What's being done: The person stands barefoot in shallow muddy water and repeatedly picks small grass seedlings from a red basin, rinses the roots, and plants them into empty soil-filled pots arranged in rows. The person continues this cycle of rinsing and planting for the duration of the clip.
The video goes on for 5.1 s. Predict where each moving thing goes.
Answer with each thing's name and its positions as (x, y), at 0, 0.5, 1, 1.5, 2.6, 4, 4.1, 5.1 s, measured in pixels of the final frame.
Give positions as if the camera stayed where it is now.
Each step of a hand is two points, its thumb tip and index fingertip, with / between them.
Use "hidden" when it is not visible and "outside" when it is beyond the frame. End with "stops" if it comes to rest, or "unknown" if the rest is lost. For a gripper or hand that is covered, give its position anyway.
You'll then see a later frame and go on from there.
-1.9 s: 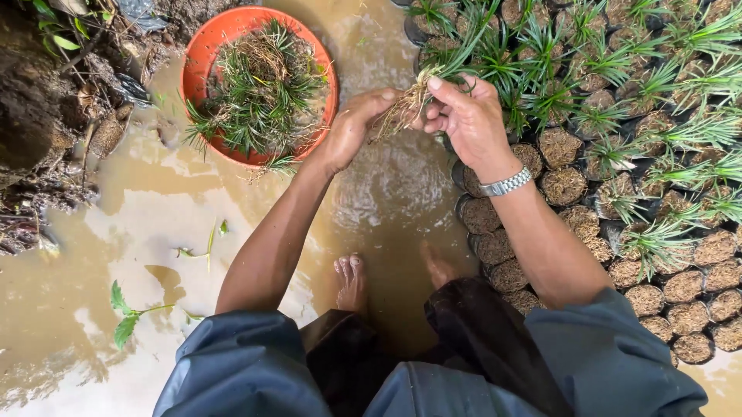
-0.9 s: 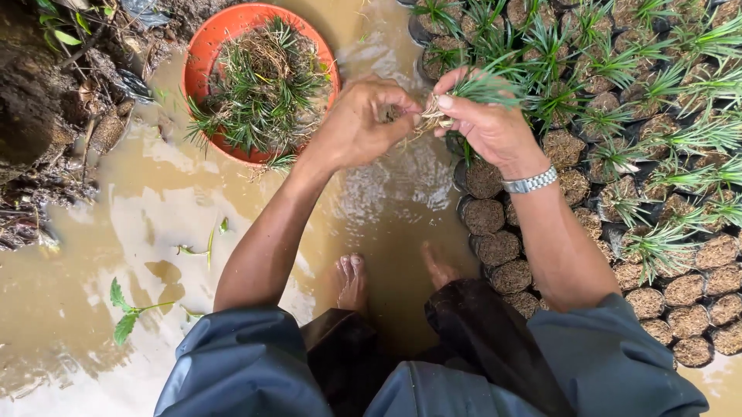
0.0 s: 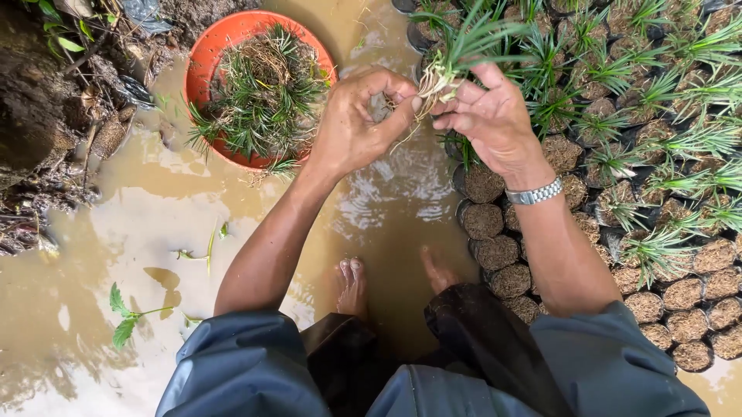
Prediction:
grass seedling with long pale roots: (446, 72) (451, 77) (455, 82) (458, 77) (459, 91) (466, 81) (465, 83) (454, 108)
left hand: (417, 99)/(415, 102) (428, 105)/(419, 106) (420, 106)/(421, 98) (424, 111)/(425, 99) (438, 114)/(436, 109) (430, 102)/(446, 86) (444, 119)/(449, 94) (436, 120)/(445, 127)
right hand: (453, 122)/(453, 65) (441, 115)/(439, 94) (445, 104)/(460, 117) (450, 103)/(449, 109) (454, 111)/(467, 133) (466, 103)/(464, 113) (454, 112)/(451, 120) (454, 127)/(460, 147)

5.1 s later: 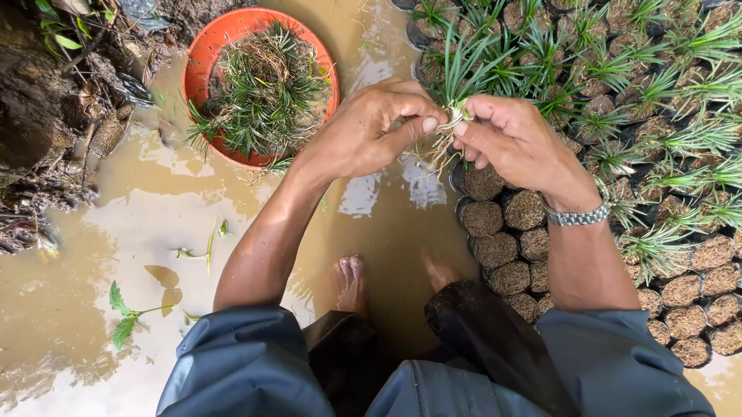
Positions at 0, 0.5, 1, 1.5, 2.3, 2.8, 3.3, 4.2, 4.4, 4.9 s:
grass seedling with long pale roots: (454, 108) (461, 104) (463, 103) (455, 119) (467, 81) (468, 78) (462, 78) (451, 87) (435, 84) (466, 27)
left hand: (437, 121)/(445, 127) (421, 124)/(443, 116) (438, 112)/(438, 112) (440, 130)/(440, 137) (404, 80)/(419, 69) (437, 108)/(430, 96) (436, 96)/(432, 92) (417, 95)/(409, 99) (405, 95)/(394, 115) (429, 119)/(416, 134)
right hand: (454, 127)/(461, 147) (457, 125)/(492, 140) (466, 130)/(502, 137) (458, 143)/(493, 147) (459, 93)/(463, 93) (462, 88)/(474, 80) (451, 93)/(456, 89) (437, 97)/(465, 113) (433, 98)/(450, 113) (455, 19)/(469, 39)

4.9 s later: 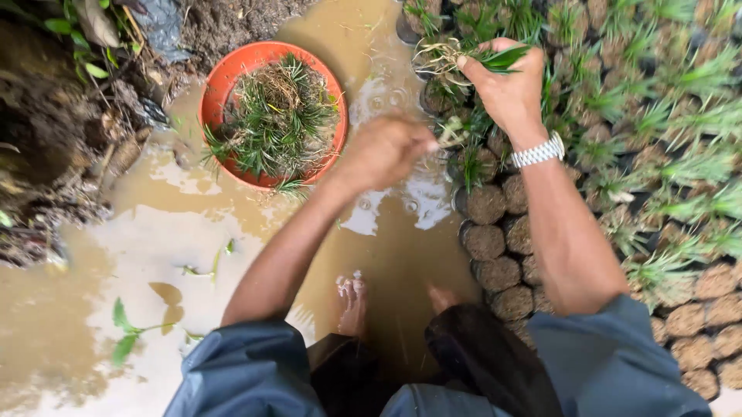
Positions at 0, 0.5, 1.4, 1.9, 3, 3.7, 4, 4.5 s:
grass seedling with long pale roots: (470, 60) (466, 79) (475, 89) (458, 131) (478, 122) (541, 141) (638, 161) (623, 192)
left hand: (435, 145)/(422, 158) (422, 102)/(420, 44) (430, 116)/(421, 134) (449, 107)/(443, 108) (428, 125)/(428, 135) (527, 142)/(524, 114) (564, 156)/(570, 146) (568, 202)/(524, 191)
right hand: (460, 54)/(473, 71) (450, 83)/(454, 82) (463, 86)/(466, 75) (445, 151)/(444, 133) (449, 121)/(455, 111) (520, 151)/(528, 126) (610, 149)/(627, 147) (615, 188)/(616, 176)

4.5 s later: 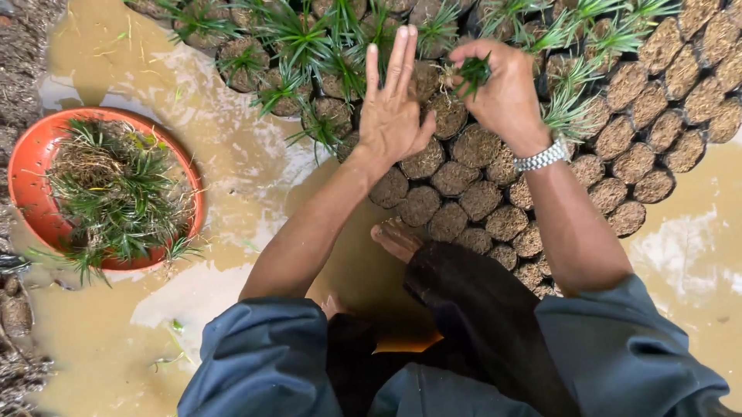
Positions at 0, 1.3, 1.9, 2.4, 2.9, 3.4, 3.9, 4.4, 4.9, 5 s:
grass seedling with long pale roots: (468, 73) (441, 78) (430, 83) (409, 86) (419, 83) (421, 86) (413, 82) stops
small thin grass seedling: hidden hidden hidden hidden hidden hidden hidden (178, 252) (193, 245) (219, 221)
left hand: (433, 107)/(390, 120) (447, 112)/(394, 107) (432, 126)/(396, 121) (377, 102)/(380, 94) (399, 92)/(412, 62) (387, 72)/(398, 73) (389, 105)/(399, 82) (279, 236)/(273, 219) (182, 252)/(175, 250) (215, 235)/(206, 235)
right hand: (461, 72)/(451, 61) (445, 81)/(425, 64) (435, 77)/(422, 66) (448, 95)/(420, 56) (422, 96)/(428, 69) (437, 84)/(429, 88) (444, 55)/(423, 75) (306, 204)/(313, 200) (287, 224)/(281, 210) (299, 224)/(296, 212)

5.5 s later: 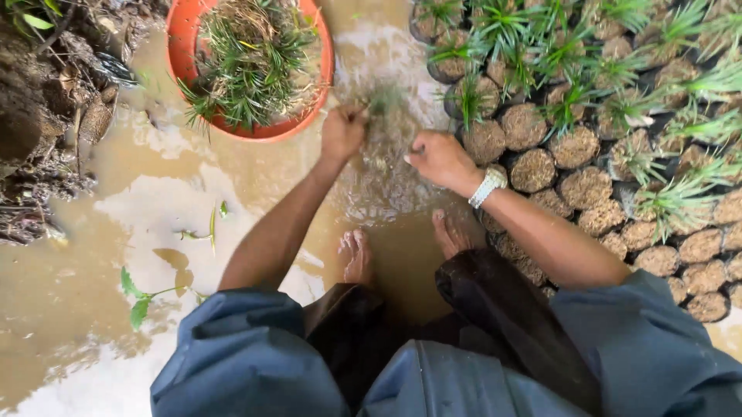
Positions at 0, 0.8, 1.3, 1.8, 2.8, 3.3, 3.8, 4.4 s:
small thin grass seedling: (380, 102) (501, 74) (546, 123) (556, 120) (581, 124) (574, 123) (557, 124) (522, 113)
left hand: (369, 116)/(372, 120) (458, 78)/(466, 64) (526, 108)/(515, 114) (522, 111)/(520, 117) (505, 136)/(503, 126) (497, 124)/(500, 128) (504, 128)/(501, 143) (508, 121)/(502, 128)
right hand: (406, 163)/(414, 155) (502, 81)/(497, 67) (520, 130)/(522, 132) (540, 119)/(540, 112) (568, 126)/(569, 126) (563, 121)/(564, 122) (549, 120)/(548, 118) (548, 134)/(537, 104)

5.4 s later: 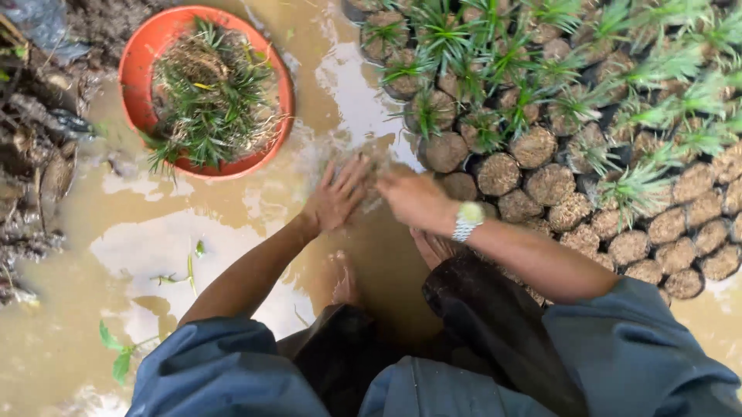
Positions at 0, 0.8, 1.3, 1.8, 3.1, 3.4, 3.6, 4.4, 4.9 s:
red plastic basin: (206, 93) (259, 138) (325, 201) (367, 332) stops
leafy grass seedling with brown roots: hidden hidden hidden hidden hidden (397, 233) (411, 264) (466, 241) (456, 238)
pile of grass seedlings: (212, 98) (264, 140) (329, 209) (356, 263) (380, 354) stops
left hand: (366, 202)/(377, 179) (333, 190)/(325, 179) (313, 181)/(302, 167) (351, 220)/(344, 209) (363, 253)/(363, 242) (371, 262)/(361, 241) (404, 281)/(396, 274) (428, 272)/(432, 259) (429, 276)/(428, 271)
right hand: (390, 203)/(386, 199) (367, 166)/(369, 172) (381, 186)/(385, 152) (419, 255)/(423, 226) (409, 202)/(393, 195) (397, 229)/(394, 231) (410, 258)/(401, 254) (454, 262)/(451, 251) (445, 267)/(444, 242)

